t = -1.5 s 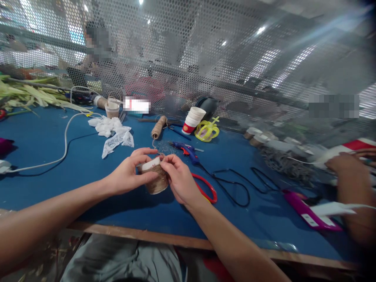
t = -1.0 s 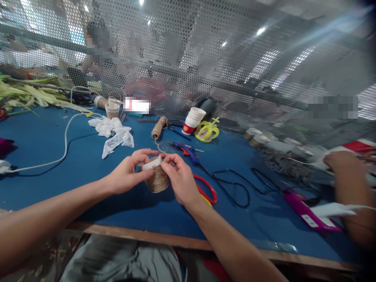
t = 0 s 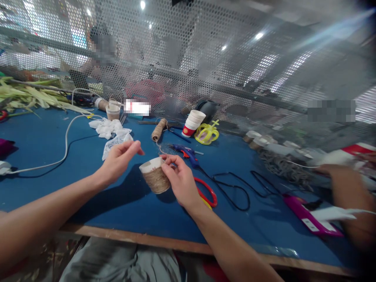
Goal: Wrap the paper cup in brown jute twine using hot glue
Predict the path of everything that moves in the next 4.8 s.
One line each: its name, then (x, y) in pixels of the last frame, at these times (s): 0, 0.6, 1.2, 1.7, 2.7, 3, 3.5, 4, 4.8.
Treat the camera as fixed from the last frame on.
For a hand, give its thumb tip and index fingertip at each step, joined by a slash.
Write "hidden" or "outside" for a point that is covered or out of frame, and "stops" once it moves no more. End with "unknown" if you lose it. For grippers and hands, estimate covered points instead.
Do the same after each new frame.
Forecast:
twine-wrapped paper cup: (156, 175) (153, 177) (155, 180) (156, 179) (161, 177) (163, 176) (166, 189) (174, 198) (164, 176)
blue hot glue gun: (188, 154) (188, 154) (188, 154) (188, 154) (188, 154) (188, 154) (188, 154) (188, 154) (188, 146)
brown jute twine strand: (160, 150) (157, 152) (157, 151) (159, 151) (156, 150) (156, 150) (159, 162) (142, 166) (141, 159)
left hand: (139, 142)/(142, 154) (152, 174)/(149, 177) (154, 179)/(151, 181) (154, 178)/(150, 179) (156, 176)/(151, 180) (156, 177)/(152, 181) (161, 189)/(155, 194) (160, 197)/(157, 203) (155, 178)/(151, 183)
right hand: (162, 164)/(166, 167) (156, 171)/(158, 174) (157, 172)/(159, 171) (158, 166)/(162, 168) (184, 148)/(185, 149) (184, 152)/(185, 151) (150, 151)/(146, 160) (126, 163)/(135, 169) (189, 154)/(189, 148)

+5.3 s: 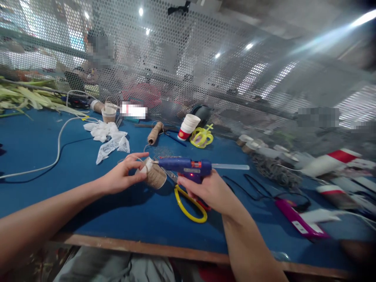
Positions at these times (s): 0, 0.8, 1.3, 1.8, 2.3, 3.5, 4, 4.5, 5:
blue hot glue gun: (188, 168) (183, 177) (184, 179) (188, 177) (192, 174) (194, 175) (189, 179) (196, 172) (189, 182)
right hand: (177, 178)/(182, 184) (178, 184)/(175, 187) (180, 186)/(177, 187) (182, 185)/(178, 186) (185, 182)/(179, 181) (186, 182)/(183, 188) (183, 185)/(179, 190) (187, 179)/(199, 196) (183, 187)/(182, 193)

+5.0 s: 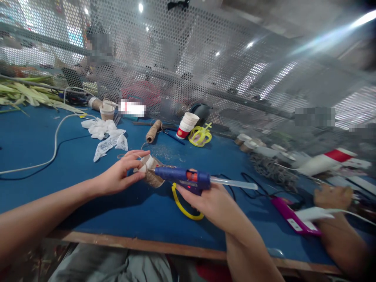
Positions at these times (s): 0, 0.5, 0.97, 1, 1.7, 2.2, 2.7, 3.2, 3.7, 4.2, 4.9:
blue hot glue gun: (186, 179) (193, 171) (184, 179) (184, 179) (195, 169) (197, 170) (196, 171) (188, 178) (194, 166) (189, 148) (183, 156)
brown jute twine strand: (139, 159) (139, 159) (139, 159) (139, 159) (139, 160) (139, 160) (139, 160) (139, 159) (140, 161) (139, 159) (154, 160)
right hand: (180, 184)/(179, 190) (186, 180)/(180, 187) (179, 186)/(176, 189) (179, 186)/(176, 189) (186, 177)/(192, 190) (185, 177)/(197, 192) (185, 179)/(194, 192) (181, 184)/(179, 189) (185, 175)/(199, 191) (182, 149)/(187, 157) (134, 170)/(141, 171)

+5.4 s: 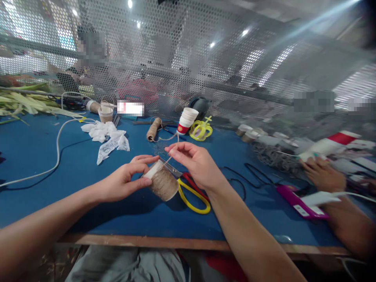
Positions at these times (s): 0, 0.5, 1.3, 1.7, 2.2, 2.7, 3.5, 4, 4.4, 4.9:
twine-wrapped paper cup: (162, 181) (162, 182) (164, 186) (165, 185) (162, 177) (155, 180) (157, 178) (154, 181) (151, 183) (155, 184)
brown jute twine strand: (170, 158) (169, 165) (164, 165) (162, 154) (162, 148) (158, 151) (162, 153) (162, 150) (158, 151) (151, 152)
left hand: (151, 180)/(150, 185) (152, 181)/(149, 186) (152, 187)/(148, 192) (150, 185)/(147, 191) (153, 188)/(153, 178) (154, 182)/(148, 183) (156, 187)/(152, 177) (156, 183)/(153, 176) (154, 179)/(154, 181) (152, 181)/(150, 185)
right hand: (170, 151)/(171, 153) (174, 153)/(176, 159) (167, 159)/(168, 163) (165, 160)/(165, 167) (168, 156)/(167, 163) (161, 163)/(162, 168) (164, 159)/(164, 164) (161, 163)/(160, 166) (155, 168)/(155, 172) (155, 167)/(154, 166)

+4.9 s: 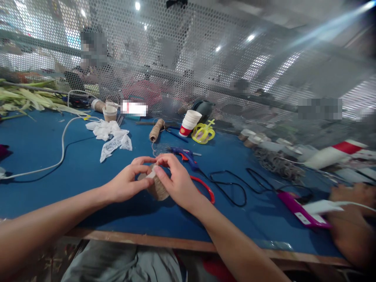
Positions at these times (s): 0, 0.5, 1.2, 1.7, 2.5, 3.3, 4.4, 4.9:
twine-wrapped paper cup: (156, 183) (166, 192) (168, 187) (171, 211) (172, 198) (161, 174) (152, 166) (152, 166)
blue hot glue gun: (186, 155) (186, 155) (186, 155) (186, 155) (186, 155) (197, 138) (179, 167) (179, 172)
brown jute twine strand: (154, 152) (155, 168) (157, 155) (154, 163) (141, 178) (143, 161) (144, 153) (145, 154)
left hand: (154, 180)/(152, 185) (159, 194)/(156, 198) (159, 189)/(155, 194) (161, 213)/(158, 216) (157, 199)/(157, 204) (154, 175)/(150, 180) (148, 166)/(148, 169) (147, 166)/(145, 171)
right hand: (157, 167)/(157, 166) (147, 160)/(146, 163) (177, 147)/(177, 157) (147, 145)/(143, 146) (136, 158)/(131, 156) (190, 149)/(190, 149) (173, 174)/(174, 178) (175, 175)/(176, 179)

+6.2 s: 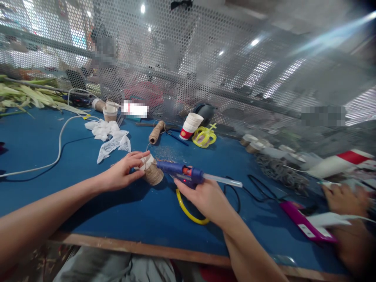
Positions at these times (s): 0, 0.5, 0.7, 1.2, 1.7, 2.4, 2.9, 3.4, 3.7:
right hand: (179, 180)/(173, 179) (180, 179)/(174, 179) (178, 177)/(175, 178) (180, 180)/(175, 183) (177, 182)/(175, 186) (174, 183)/(172, 187) (179, 175)/(181, 186) (178, 177)/(183, 190) (176, 183)/(176, 190)

